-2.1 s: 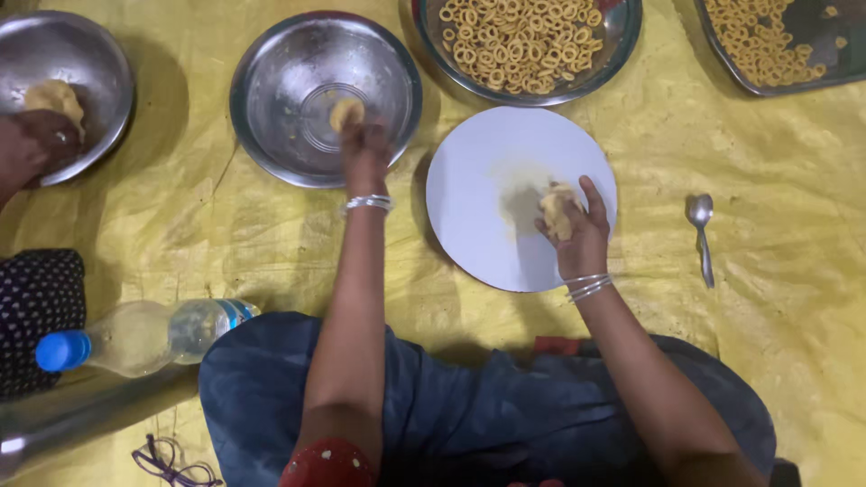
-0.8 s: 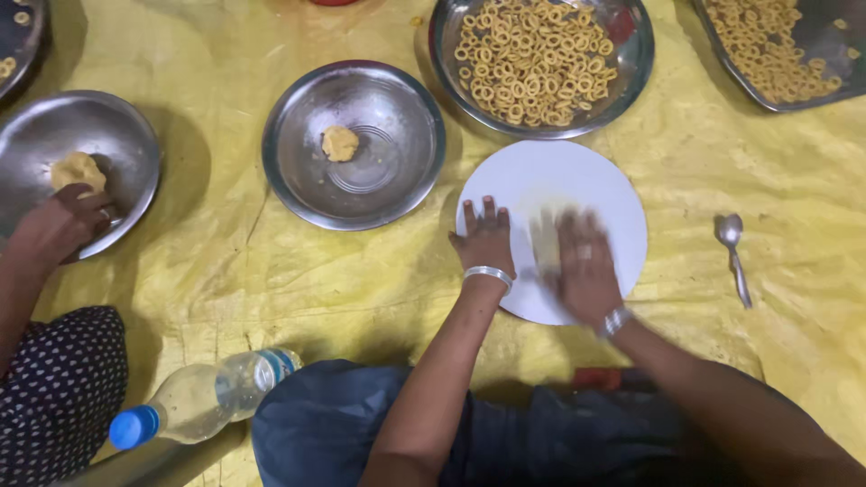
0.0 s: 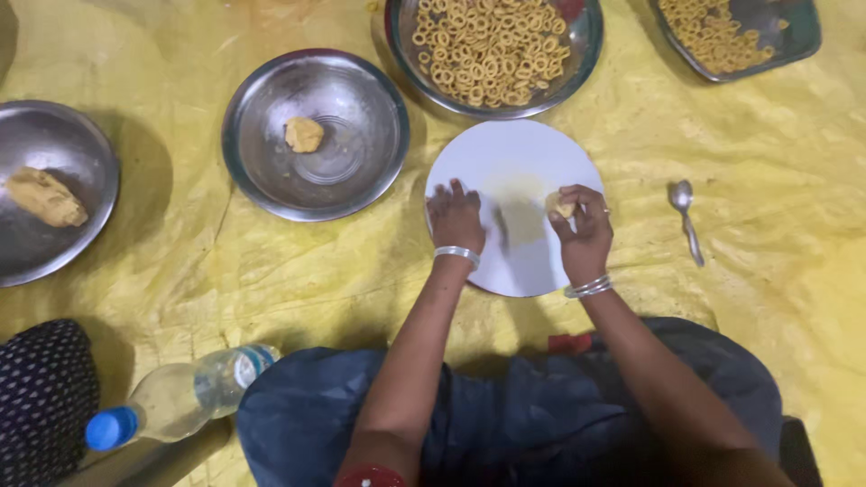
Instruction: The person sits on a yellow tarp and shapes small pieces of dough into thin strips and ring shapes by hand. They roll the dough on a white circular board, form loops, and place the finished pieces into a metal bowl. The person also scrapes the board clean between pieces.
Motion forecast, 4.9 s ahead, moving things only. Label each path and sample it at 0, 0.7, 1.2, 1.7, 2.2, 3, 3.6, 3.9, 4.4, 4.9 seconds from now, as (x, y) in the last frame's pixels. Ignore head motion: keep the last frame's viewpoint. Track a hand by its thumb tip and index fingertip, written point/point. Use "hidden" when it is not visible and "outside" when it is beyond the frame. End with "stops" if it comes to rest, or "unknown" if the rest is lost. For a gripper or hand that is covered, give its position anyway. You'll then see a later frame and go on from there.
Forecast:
oblong piece of dough: (560, 206) (547, 230) (502, 206) (455, 181) stops
metal spoon: (686, 216) (686, 216) (684, 188) (555, 225) (486, 268) (504, 235) (518, 222) (518, 215) (489, 251) (490, 248)
left hand: (479, 239)/(469, 187) (547, 265)/(541, 205) (480, 209)/(480, 157) (472, 248)/(468, 168) stops
right hand: (537, 223)/(548, 202) (580, 237)/(572, 223) (671, 201)/(677, 191) (560, 240)/(549, 225) (515, 274)/(492, 250) (529, 253)/(502, 232) (526, 255)/(511, 240) (533, 251)/(505, 224) (539, 234)/(543, 219) (521, 244)/(504, 230)

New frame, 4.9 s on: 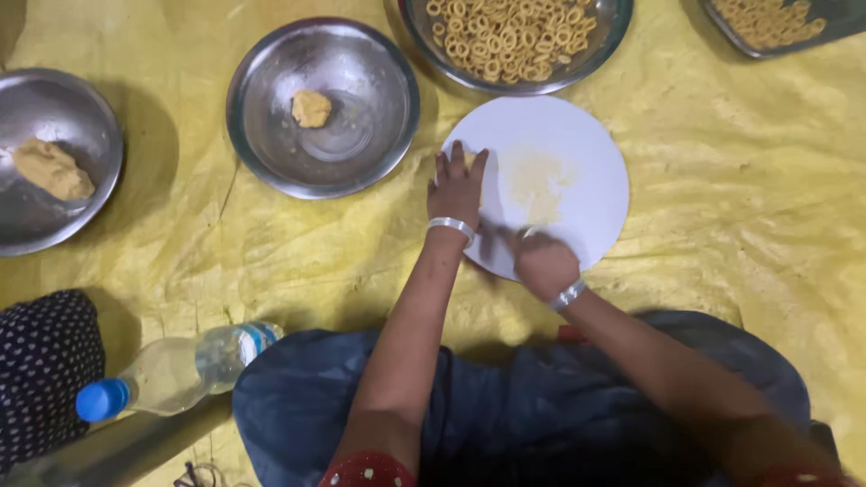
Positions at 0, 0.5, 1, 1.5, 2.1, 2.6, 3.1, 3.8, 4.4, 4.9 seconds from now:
metal spoon: (503, 235) (527, 214) (555, 224) (560, 206) (555, 242) (545, 228) (539, 216) (534, 220) (541, 228) (538, 163)
right hand: (536, 232)/(518, 216) (540, 229)/(532, 217) (561, 235)/(565, 209) (552, 222)/(543, 206) (555, 246)/(571, 220) (550, 230)/(557, 206) (545, 218)/(556, 198) (534, 229)/(547, 208) (538, 231)/(546, 202) (540, 166)/(543, 157)

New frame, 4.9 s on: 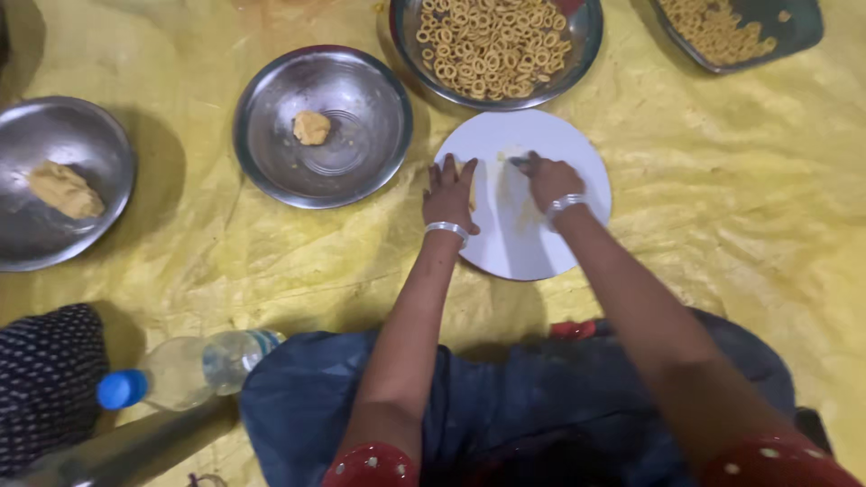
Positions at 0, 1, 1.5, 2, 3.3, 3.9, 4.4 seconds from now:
metal spoon: (525, 166) (538, 232) (541, 201) (545, 198) (544, 211) (536, 201) (540, 200)
left hand: (472, 234)/(473, 159) (472, 236)/(473, 160) (471, 235)/(472, 161) (471, 235)/(472, 159) (465, 216)/(460, 161) (466, 222)/(464, 162) (464, 210)/(472, 157)
right hand: (527, 169)/(529, 162) (542, 238)/(533, 223) (546, 210)/(540, 200) (551, 201)/(548, 188) (555, 213)/(546, 197) (543, 211)/(539, 197) (552, 208)/(546, 195)

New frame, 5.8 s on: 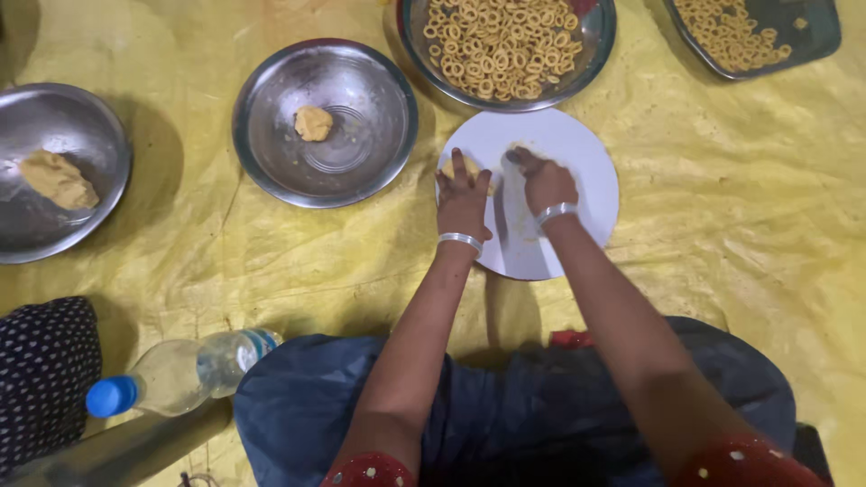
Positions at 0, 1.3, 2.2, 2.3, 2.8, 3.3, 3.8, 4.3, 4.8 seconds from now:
metal spoon: (520, 160) (534, 183) (540, 144) (538, 168) (554, 145) (563, 152) (560, 164) (554, 159) (533, 226)
left hand: (485, 237)/(487, 170) (487, 231)/(485, 168) (488, 232)/(488, 166) (488, 233)/(487, 167) (487, 231)/(486, 166) (486, 231)/(484, 167) (488, 232)/(485, 169) (488, 233)/(487, 169) (477, 218)/(487, 168)
right hand: (529, 170)/(514, 152) (540, 188)/(532, 169) (547, 156)/(541, 146) (551, 173)/(539, 156) (560, 159)/(547, 141) (576, 168)/(558, 154) (574, 176)/(562, 159) (561, 173)/(555, 157) (543, 237)/(534, 222)

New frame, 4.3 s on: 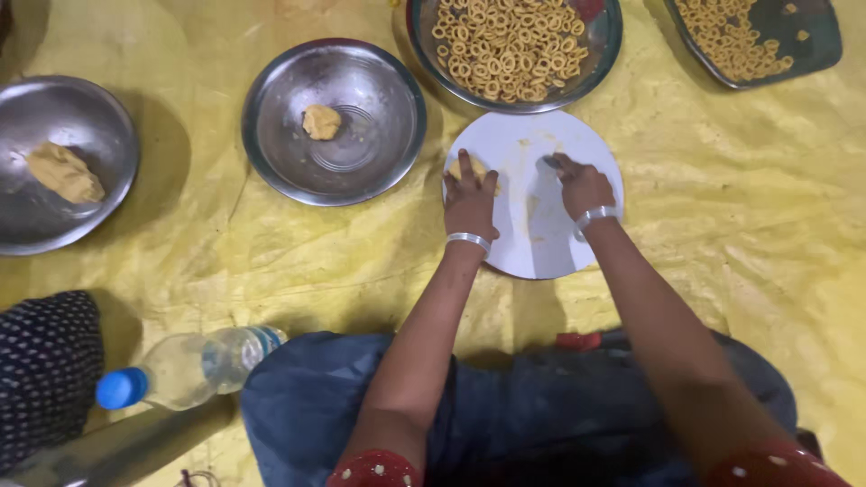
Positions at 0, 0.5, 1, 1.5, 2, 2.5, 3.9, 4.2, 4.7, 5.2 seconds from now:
oblong piece of dough: (471, 172) (468, 172) (473, 172) (463, 164) (463, 164) (481, 180) (410, 145) (411, 145) (436, 149) (496, 182)
metal spoon: (556, 164) (536, 230) (527, 250) (529, 179) (516, 201) (401, 222) (418, 188) (417, 185) (437, 188) (471, 184)
left hand: (491, 236)/(491, 173) (480, 222)/(491, 171) (483, 210)/(494, 172) (526, 179)/(519, 172) (505, 158)/(516, 174) (465, 187)/(482, 168) (412, 149)/(393, 142) (412, 151)/(396, 144) (435, 154)/(418, 148) (494, 177)/(478, 178)
right hand: (564, 177)/(558, 162) (545, 241)/(536, 226) (539, 250)/(531, 233) (538, 210)/(572, 158) (516, 231)/(515, 186) (476, 294)/(470, 247) (474, 258)/(473, 201) (549, 199)/(572, 153) (465, 248)/(463, 201) (548, 188)/(561, 166)

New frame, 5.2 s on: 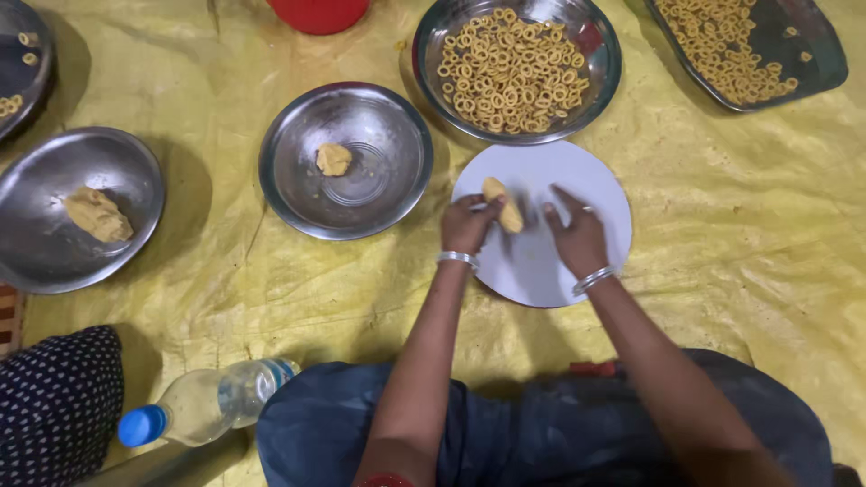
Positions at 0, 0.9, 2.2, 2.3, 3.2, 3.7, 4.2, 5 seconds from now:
oblong piece of dough: (502, 204) (466, 195) (469, 206) stops
metal spoon: (479, 207) (517, 241) (504, 219) (518, 180) (509, 242) (510, 200) (520, 187) (598, 203)
left hand: (501, 199)/(486, 201) (454, 190)/(455, 194) (486, 231)/(454, 190) (485, 231)/(451, 191) (484, 228)/(459, 194) stops
right hand: (555, 209)/(567, 187) (524, 238)/(518, 234) (521, 213)/(511, 205) (526, 206)/(520, 201) (529, 227)/(523, 220) (531, 212)/(523, 206) (532, 206)/(532, 200) (601, 217)/(603, 213)

